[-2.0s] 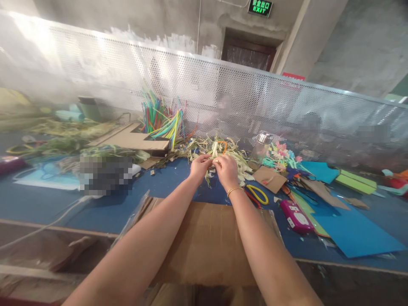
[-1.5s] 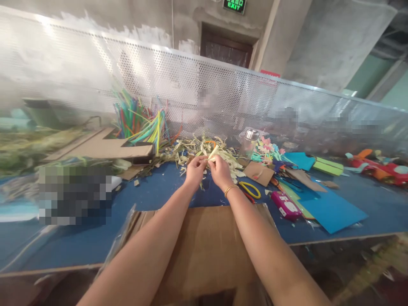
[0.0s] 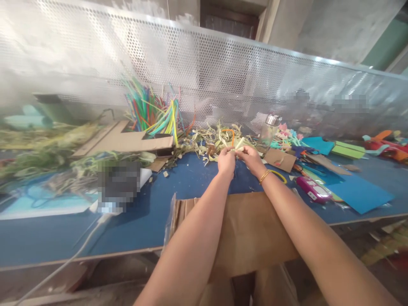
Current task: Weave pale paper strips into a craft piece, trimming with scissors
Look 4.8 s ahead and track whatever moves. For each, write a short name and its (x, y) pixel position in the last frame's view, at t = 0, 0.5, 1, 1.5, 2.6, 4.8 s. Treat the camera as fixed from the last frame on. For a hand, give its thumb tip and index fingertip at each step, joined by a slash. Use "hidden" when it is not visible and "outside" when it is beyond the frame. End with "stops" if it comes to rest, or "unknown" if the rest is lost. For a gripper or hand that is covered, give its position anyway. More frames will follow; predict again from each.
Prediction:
right hand: (235, 152)/(238, 154) (234, 152)/(237, 155) (236, 151)/(238, 155) (235, 151)/(238, 153) (228, 150)/(227, 143) (236, 155)/(232, 152)

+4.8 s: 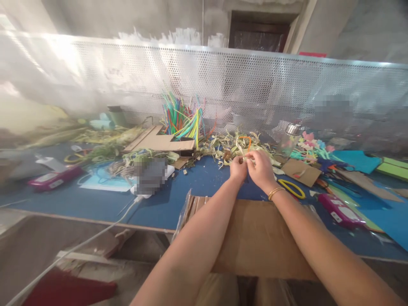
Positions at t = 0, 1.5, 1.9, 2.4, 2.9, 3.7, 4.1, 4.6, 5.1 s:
pale woven paper strips: (245, 158) (251, 159) (250, 159) (253, 159) (256, 158) (254, 160) (252, 161) (253, 160) (249, 160)
right hand: (249, 161)/(245, 158) (255, 161)/(253, 161) (252, 162)/(250, 162) (254, 158)/(253, 161) (256, 159)/(256, 162) (255, 159)/(255, 163) (254, 161)/(256, 163) (254, 160)/(256, 162) (254, 160)/(252, 159)

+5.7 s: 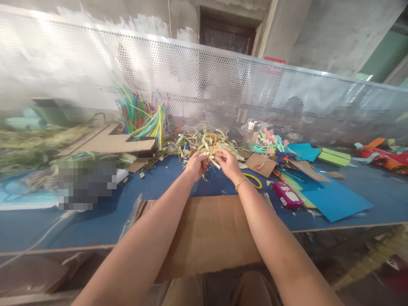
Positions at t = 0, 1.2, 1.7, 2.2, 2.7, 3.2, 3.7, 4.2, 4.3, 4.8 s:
left hand: (211, 157)/(207, 155) (212, 156)/(208, 154) (215, 158)/(213, 157) (214, 158)/(212, 157) (214, 161)/(213, 157) (220, 164)/(216, 158) (214, 160)/(211, 157) (214, 159)/(211, 157) (216, 159)/(212, 158) (219, 162)/(217, 160)
right hand: (214, 159)/(212, 155) (210, 157)/(211, 159) (215, 159)/(216, 164) (214, 159)/(214, 162) (215, 161)/(216, 161) (218, 160)/(219, 160) (214, 161)/(214, 160) (216, 157)/(215, 159) (217, 156)/(216, 158) (221, 153)/(221, 159)

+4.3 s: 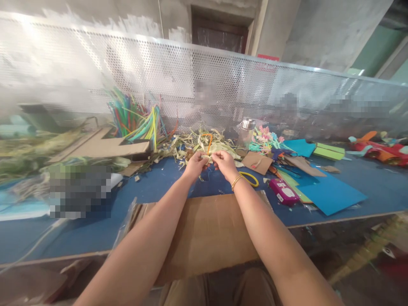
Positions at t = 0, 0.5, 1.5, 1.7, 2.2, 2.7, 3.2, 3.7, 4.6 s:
left hand: (211, 159)/(207, 158) (214, 161)/(212, 160) (216, 160)/(212, 162) (213, 157)/(209, 159) (213, 156)/(207, 157) (213, 157)/(211, 159) (210, 159)/(207, 163) (208, 157)/(205, 162) (211, 161)/(209, 167)
right hand: (212, 156)/(212, 157) (216, 153)/(216, 158) (219, 149)/(220, 154) (212, 155)/(213, 158) (212, 158)/(212, 158) (212, 155)/(211, 160) (209, 160)/(210, 160) (213, 161)/(214, 158) (217, 157)/(219, 157)

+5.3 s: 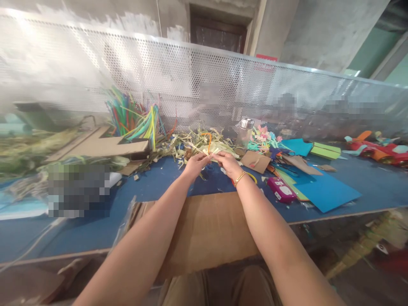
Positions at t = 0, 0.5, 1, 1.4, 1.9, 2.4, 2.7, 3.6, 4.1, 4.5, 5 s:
left hand: (212, 156)/(211, 160) (216, 160)/(213, 163) (213, 157)/(212, 160) (212, 158)/(210, 158) (210, 157)/(205, 160) (208, 155)/(208, 155) (213, 159)/(208, 163) (216, 161)/(215, 163) (206, 153)/(202, 151) (207, 151)/(204, 150) (211, 156)/(208, 153)
right hand: (212, 154)/(213, 158) (212, 152)/(213, 159) (218, 147)/(216, 155) (209, 157)/(212, 158) (212, 155)/(214, 155) (213, 152)/(213, 157) (212, 153)/(214, 157) (210, 153)/(210, 156) (212, 150)/(214, 150) (209, 153)/(208, 158) (211, 153)/(210, 155)

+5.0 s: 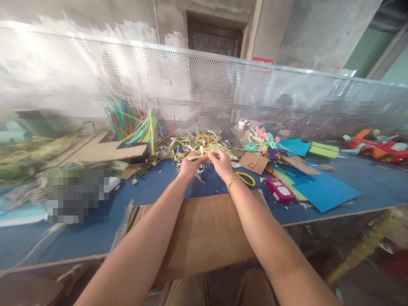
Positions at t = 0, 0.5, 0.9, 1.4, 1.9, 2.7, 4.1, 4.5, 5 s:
left hand: (208, 158)/(206, 155) (207, 158)/(205, 159) (210, 162)/(210, 158) (202, 154)/(203, 155) (201, 156)/(203, 156) (201, 152)/(197, 153) (208, 156)/(204, 152) (203, 154)/(199, 155) (209, 162)/(204, 162)
right hand: (208, 155)/(208, 157) (210, 155)/(209, 158) (214, 151)/(213, 155) (209, 151)/(205, 159) (201, 161)/(204, 165) (203, 158)/(203, 159) (203, 160)/(204, 160) (201, 163)/(203, 164) (203, 159)/(205, 160)

